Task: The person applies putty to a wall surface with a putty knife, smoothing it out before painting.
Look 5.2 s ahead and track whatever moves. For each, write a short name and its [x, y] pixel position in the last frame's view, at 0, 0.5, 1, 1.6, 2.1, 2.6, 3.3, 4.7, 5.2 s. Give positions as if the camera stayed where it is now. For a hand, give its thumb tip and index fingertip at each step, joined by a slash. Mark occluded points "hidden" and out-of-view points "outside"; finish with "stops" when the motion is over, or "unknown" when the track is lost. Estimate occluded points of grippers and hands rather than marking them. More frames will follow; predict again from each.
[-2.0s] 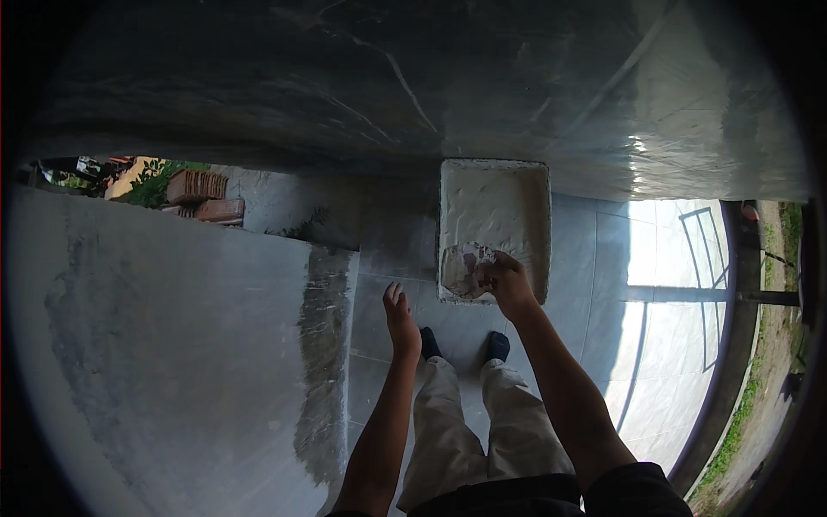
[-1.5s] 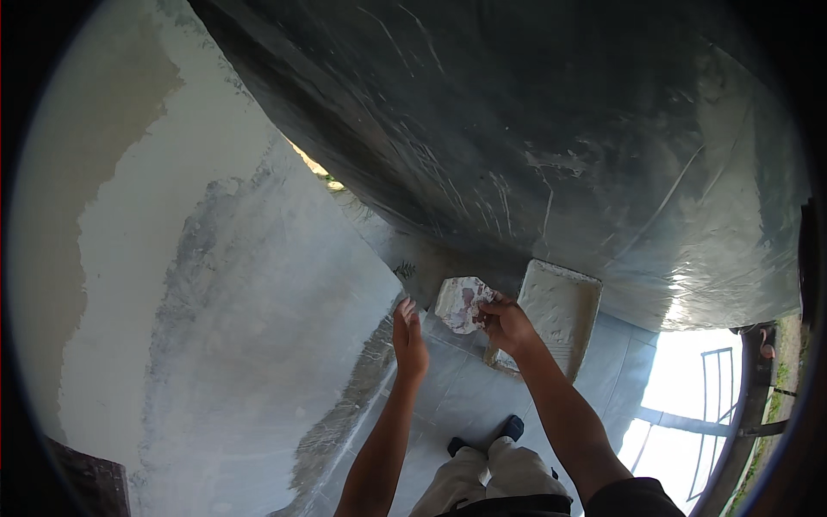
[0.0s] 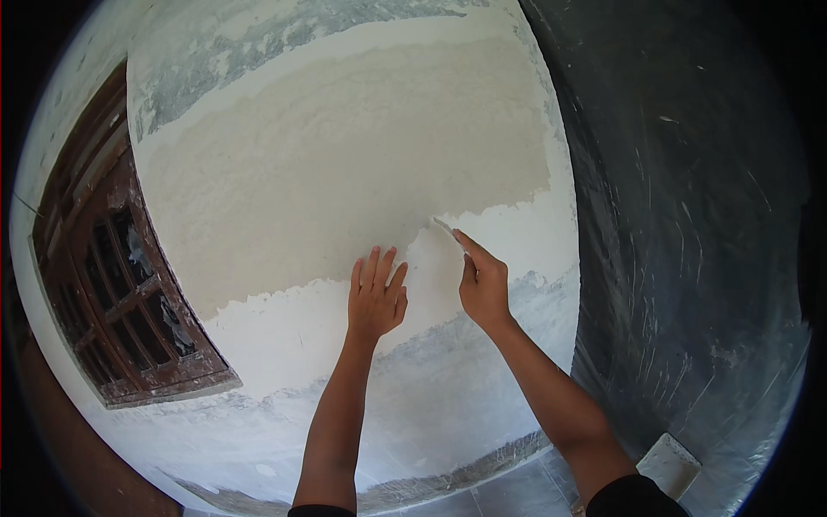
putty-stained flat scraper: [447, 231] [445, 240] [458, 233] [464, 205] [439, 216] [444, 216] [468, 211] [432, 217] [438, 221]
left hand: [399, 287]/[397, 262] [404, 290]/[400, 276] [400, 292]/[395, 277] [398, 293]/[392, 281] stops
right hand: [466, 261]/[457, 235] [438, 270]/[433, 246] [470, 239]/[470, 209] [462, 212]/[457, 186] [438, 223]/[430, 196] [446, 217]/[445, 187] [468, 210]/[472, 182] [427, 223]/[423, 195] [438, 219]/[442, 189]

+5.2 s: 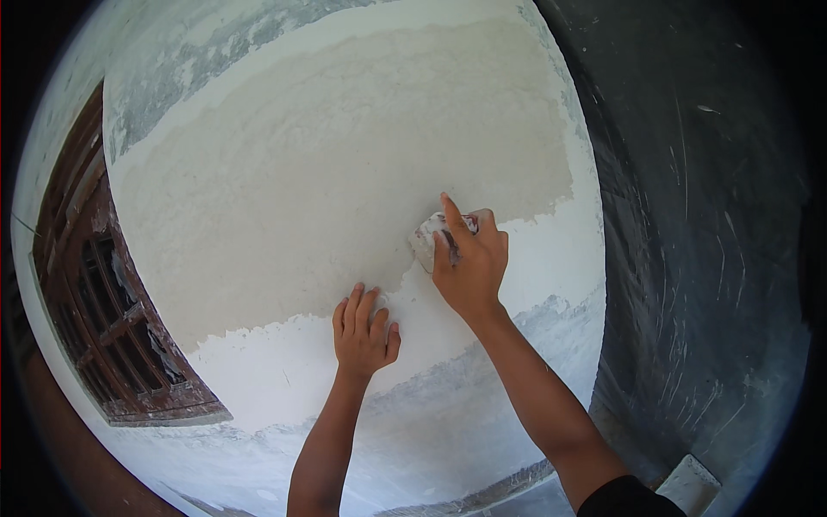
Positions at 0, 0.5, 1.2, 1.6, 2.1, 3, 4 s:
putty-stained flat scraper: [439, 240] [498, 225] [462, 244] [416, 257] [537, 271] [730, 380] [688, 513]
left hand: [391, 322]/[383, 310] [399, 325]/[391, 313] [404, 324]/[398, 313] [404, 324]/[399, 314] [414, 318]/[408, 305] [693, 391]/[698, 366] [660, 516]/[670, 501]
right hand: [440, 238]/[443, 200] [493, 221]/[510, 190] [468, 237]/[476, 202] [427, 250]/[426, 213] [548, 260]/[547, 223] [744, 371]/[756, 335] [696, 510]/[698, 501]

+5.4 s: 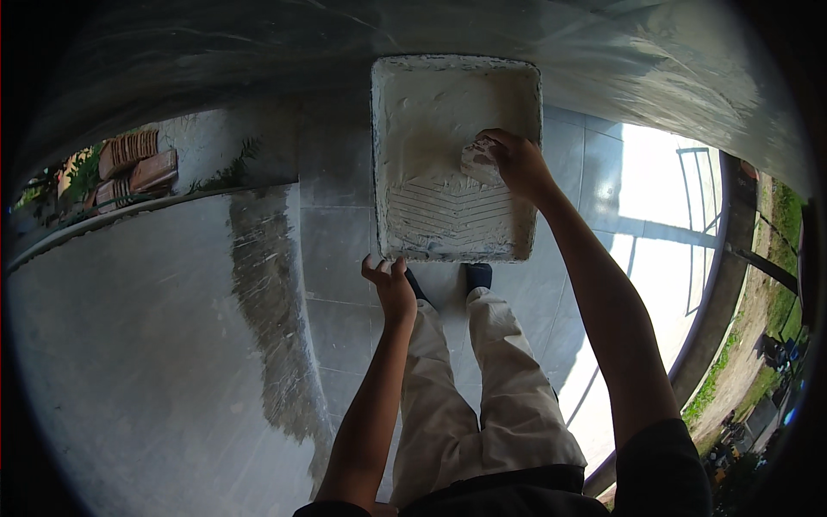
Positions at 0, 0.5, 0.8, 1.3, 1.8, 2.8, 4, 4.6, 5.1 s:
putty-stained flat scraper: [482, 160] [479, 159] [478, 170] [444, 156] [437, 157] [412, 154] [426, 188] [383, 213] [161, 313]
left hand: [397, 257]/[370, 254] [409, 252]/[375, 245] [410, 250]/[375, 243] [405, 253]/[374, 245] [408, 256]/[378, 246] [401, 256]/[369, 248] [399, 258]/[365, 250] [329, 289]/[299, 272] [171, 383]/[140, 369]
right hand: [493, 147]/[481, 134] [487, 144]/[476, 131] [488, 157]/[480, 144] [454, 140]/[442, 129] [443, 142]/[429, 133] [416, 139]/[402, 129] [425, 182]/[432, 164] [399, 207]/[389, 190] [168, 302]/[148, 280]

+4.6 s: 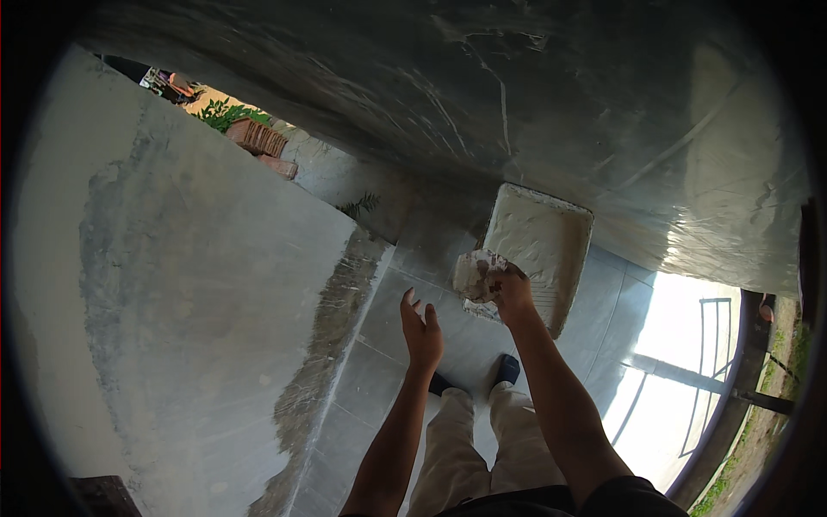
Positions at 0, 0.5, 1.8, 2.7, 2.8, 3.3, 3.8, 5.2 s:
putty-stained flat scraper: [479, 275] [343, 246] [45, 270] [64, 285] [59, 295] hidden [24, 294] hidden
left hand: [428, 307]/[410, 290] [301, 295]/[272, 274] [63, 341]/[43, 333] [54, 325]/[43, 321] [54, 325]/[43, 322] [54, 326]/[42, 321] [54, 325]/[43, 321] [49, 334]/[39, 336]
right hand: [491, 274]/[487, 263] [362, 242]/[354, 223] [54, 276]/[45, 260] [83, 297]/[62, 299] [78, 294]/[51, 292] unknown

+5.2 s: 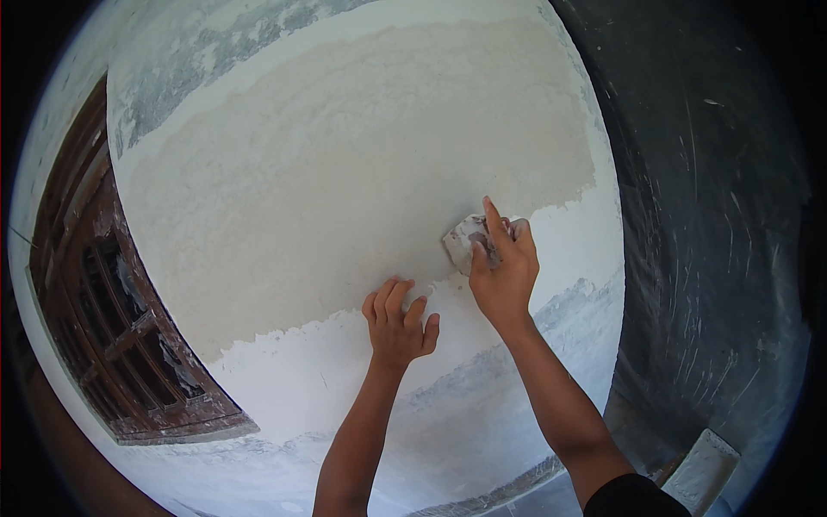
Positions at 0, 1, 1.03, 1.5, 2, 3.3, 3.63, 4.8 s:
putty-stained flat scraper: [470, 244] [485, 261] [503, 255] [444, 268] [494, 228] [482, 247] [507, 231] [485, 228]
right hand: [485, 246]/[487, 203] [494, 268]/[500, 228] [507, 263]/[516, 224] [475, 258]/[475, 215] [493, 241]/[499, 197] [496, 251]/[503, 208] [500, 238]/[512, 196] [489, 233]/[497, 190]

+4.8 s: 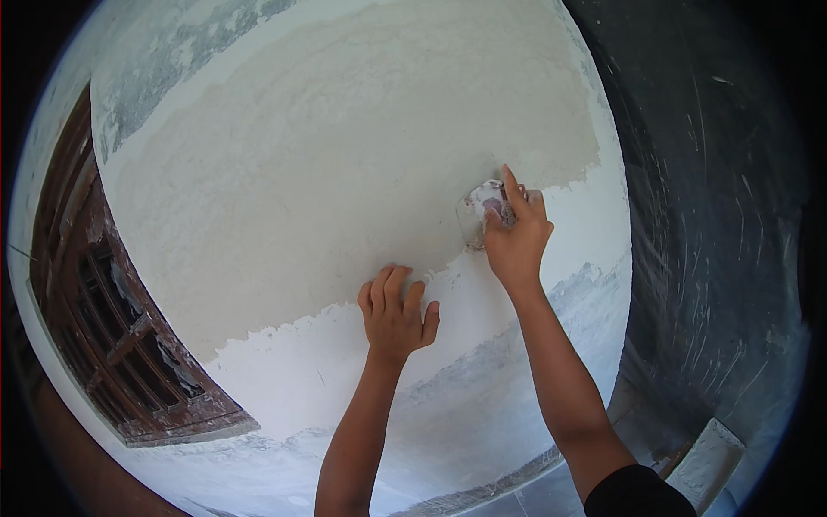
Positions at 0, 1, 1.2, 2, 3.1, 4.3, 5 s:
putty-stained flat scraper: [485, 213] [523, 204] [456, 239] [651, 241] [747, 412] [708, 483] [701, 483]
left hand: [432, 299]/[419, 284] [431, 298]/[420, 282] [430, 299]/[418, 283] [614, 284]/[614, 263] [725, 412]/[730, 400] [653, 508]/[649, 510] [639, 504]/outside
right hand: [489, 218]/[495, 172] [510, 211]/[530, 167] [481, 237]/[488, 188] [661, 238]/[669, 201] [754, 418]/[771, 393] [712, 485]/[717, 471] [706, 485]/[711, 468]

